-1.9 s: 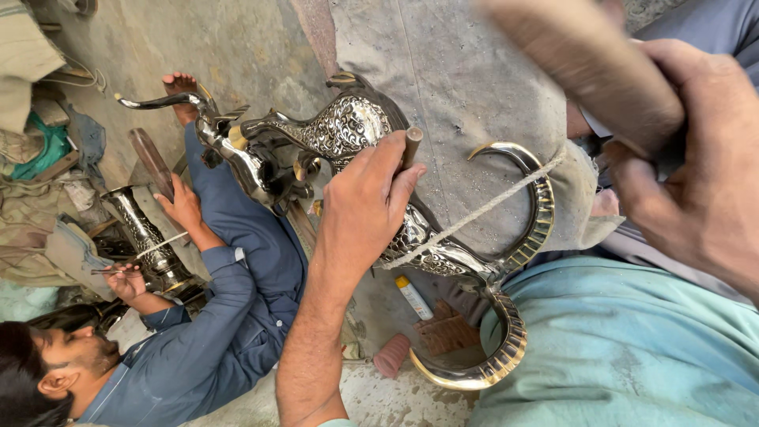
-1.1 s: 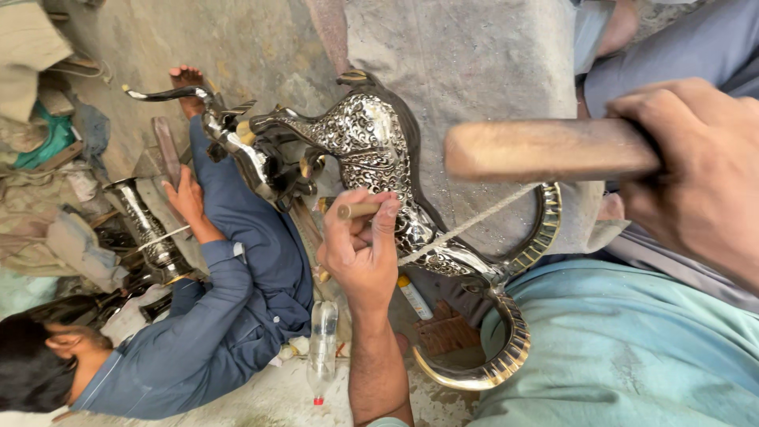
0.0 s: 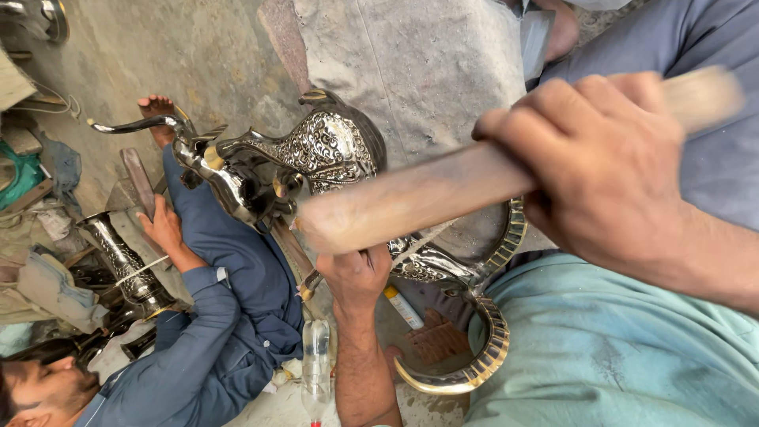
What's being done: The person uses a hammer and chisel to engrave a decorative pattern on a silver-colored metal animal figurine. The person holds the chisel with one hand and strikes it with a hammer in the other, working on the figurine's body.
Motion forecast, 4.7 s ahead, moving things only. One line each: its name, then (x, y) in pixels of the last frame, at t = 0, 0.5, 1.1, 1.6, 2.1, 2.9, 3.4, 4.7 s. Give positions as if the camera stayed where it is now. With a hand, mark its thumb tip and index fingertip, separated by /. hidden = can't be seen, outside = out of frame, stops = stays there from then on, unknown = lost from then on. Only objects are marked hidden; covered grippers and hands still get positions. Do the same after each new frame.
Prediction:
wooden mallet stick: (510, 166) (485, 150) (484, 154) (536, 164) (571, 120) (626, 132) (612, 134) (546, 54)
small metal chisel: hidden (357, 229) (329, 226) (301, 223) (403, 165) (318, 192) (310, 178) (404, 110)
left hand: (369, 224)/(361, 211) (376, 214)/(354, 211) (372, 219)/(357, 209) (322, 215)/(300, 206) (413, 183)/(402, 143) (340, 192)/(304, 168) (338, 176)/(299, 156) (413, 132)/(404, 98)
right hand: (524, 179)/(489, 129) (528, 171)/(485, 123) (508, 168)/(485, 110) (571, 176)/(560, 132) (551, 190)/(586, 121) (615, 185)/(640, 116) (601, 191)/(628, 103) (540, 138)/(546, 69)

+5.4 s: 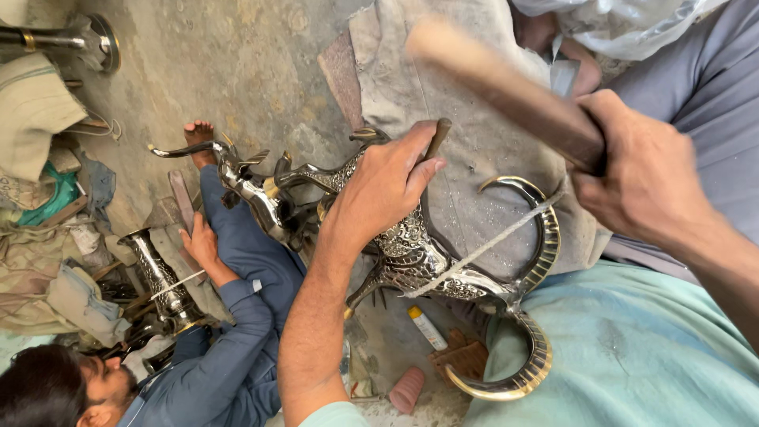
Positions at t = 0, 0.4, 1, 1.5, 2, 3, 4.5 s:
wooden mallet stick: (557, 121) (556, 140) (560, 152) (558, 142) (550, 159) (556, 191) (552, 192)
small metal chisel: (434, 144) (435, 144) (442, 161) (441, 159) (444, 159) (445, 157) (441, 172)
left hand: (439, 163)/(437, 131) (441, 165)/(438, 127) (449, 178)/(443, 147) (449, 176)/(445, 145) (451, 179)/(448, 145) (453, 178)/(442, 153) (447, 192)/(443, 157)
right hand: (574, 174)/(573, 113) (585, 194)/(577, 142) (546, 212)/(583, 156) (556, 218)/(578, 160) (557, 212)/(581, 159) (564, 248)/(580, 194) (569, 250)/(580, 192)

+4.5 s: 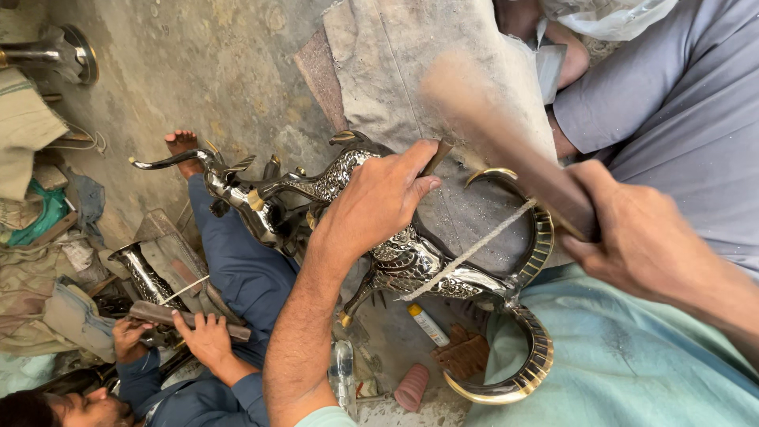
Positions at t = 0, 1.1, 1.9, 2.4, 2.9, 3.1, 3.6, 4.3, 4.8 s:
wooden mallet stick: (546, 178) (568, 185) (591, 96) (522, 153) (514, 137) (509, 139) (514, 135) (489, 131) (506, 124)
small metal chisel: (432, 163) (442, 173) (369, 233) hidden hidden hidden hidden hidden (372, 240)
left hand: (439, 182)/(433, 147) (441, 190)/(440, 169) (387, 216)/(361, 217) (412, 221)/(383, 220) (411, 214)/(375, 209) (411, 214)/(378, 208) (409, 216)/(383, 207) (394, 217)/(373, 210) (380, 217)/(344, 222)
right hand: (564, 236)/(573, 176) (562, 266)/(571, 215) (574, 163)/(587, 101) (529, 123)/(507, 101) (504, 120)/(492, 88) (514, 113)/(500, 89) (530, 116)/(509, 90) (523, 115)/(487, 84) (545, 107)/(510, 80)

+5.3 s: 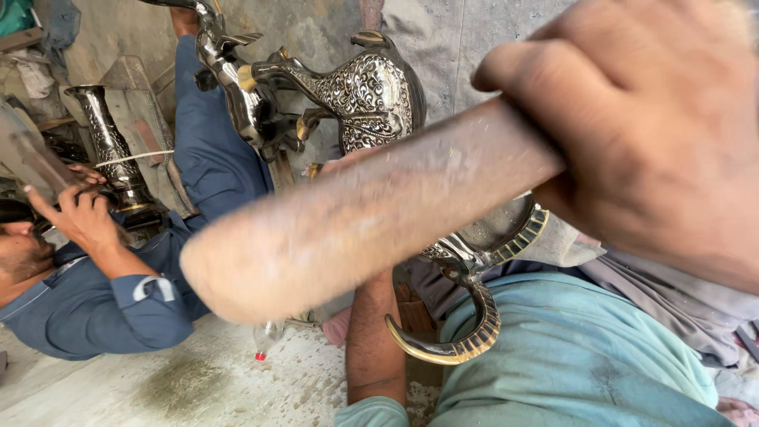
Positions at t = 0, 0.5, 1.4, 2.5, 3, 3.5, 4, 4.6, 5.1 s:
wooden mallet stick: (480, 160) (572, 124) (629, 86) (616, 110) (666, 92) (730, 165) outside outside (258, 51)
small metal chisel: (348, 182) (335, 179) (411, 146) (397, 149) (431, 123) (344, 131) (330, 184) (357, 155) (359, 150)
left hand: (388, 179)/(366, 174) (366, 167)/(336, 158) (424, 147)/(415, 117) (417, 141)/(401, 122) (445, 136)/(439, 107) (372, 140)/(350, 120) (362, 184)/(329, 167) (370, 144)/(356, 145) (376, 138)/(368, 139)
right hand: (530, 122)/(513, 71) (615, 124)/(590, 77) (616, 128)/(614, 87) (641, 128)/(655, 77) (664, 143)/(675, 87) (696, 209)/(734, 172) (736, 202)/outside (700, 157)/outside (265, 92)/(222, 80)

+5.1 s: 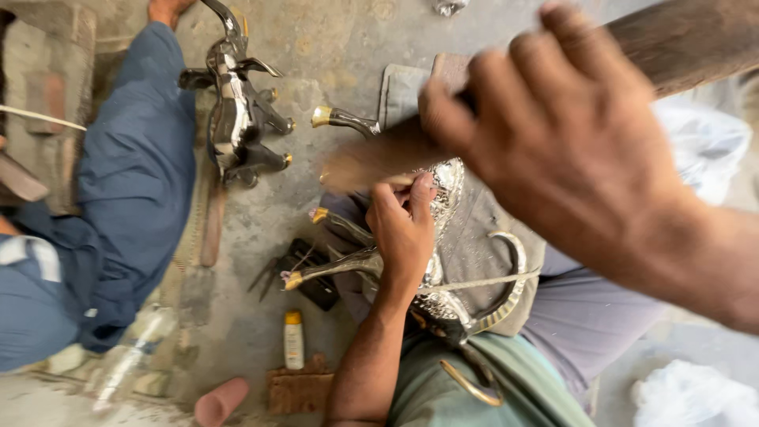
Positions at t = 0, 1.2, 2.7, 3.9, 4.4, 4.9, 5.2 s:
wooden mallet stick: (546, 89) (490, 112) (513, 112) (539, 124) (548, 132) (567, 136) (546, 132)
small metal chisel: (401, 180) (403, 170) (408, 181) (411, 184) (413, 181) (416, 178) (417, 176)
left hand: (427, 177)/(410, 175) (428, 172)/(417, 174) (430, 178)/(413, 183) (430, 184)/(416, 175) (433, 184)/(421, 178) (436, 186)/(423, 179) (441, 182)/(428, 176)
right hand: (494, 110)/(477, 85) (480, 121)/(481, 90) (563, 116)/(540, 91) (572, 130)/(577, 104) (582, 132)/(569, 96) (592, 139)/(566, 105) (590, 144)/(575, 117)

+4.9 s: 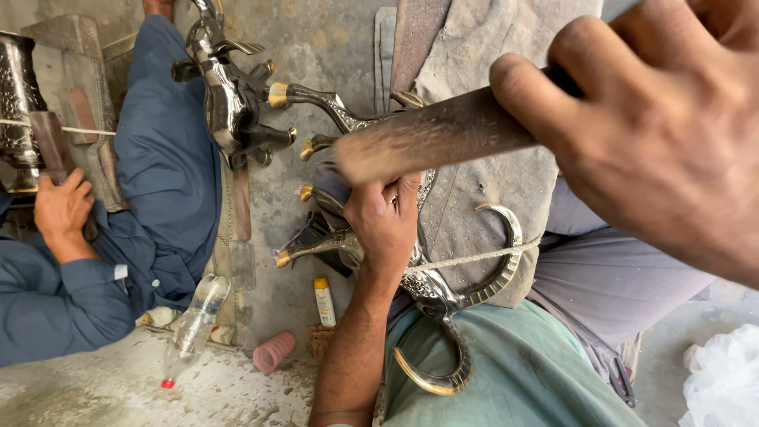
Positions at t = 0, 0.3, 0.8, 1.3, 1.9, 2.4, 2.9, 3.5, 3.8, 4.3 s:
wooden mallet stick: (528, 109) (511, 102) (550, 107) (547, 100) (575, 115) (619, 106) (608, 183) (585, 209) (608, 209) (583, 235)
small metal chisel: (389, 159) (389, 158) (394, 201) hidden hidden (455, 143) (484, 150) (495, 159) (502, 172) (508, 175)
left hand: (412, 166)/(397, 159) (415, 162)/(404, 155) (415, 170)/(403, 166) (436, 165)/(419, 153) (451, 164)/(439, 138) (460, 166)/(459, 122) (478, 173)/(488, 133) (480, 175)/(495, 151) (485, 183)/(500, 160) (487, 185)/(502, 169)
right hand: (564, 108)/(520, 71) (572, 108)/(544, 79) (575, 115)/(572, 59) (572, 109)/(583, 77) (590, 133)/(596, 92) (598, 144)/(618, 108) (606, 197)/(628, 163) (571, 235)/(600, 200) (567, 246)/(597, 220) (555, 264)/(586, 241)

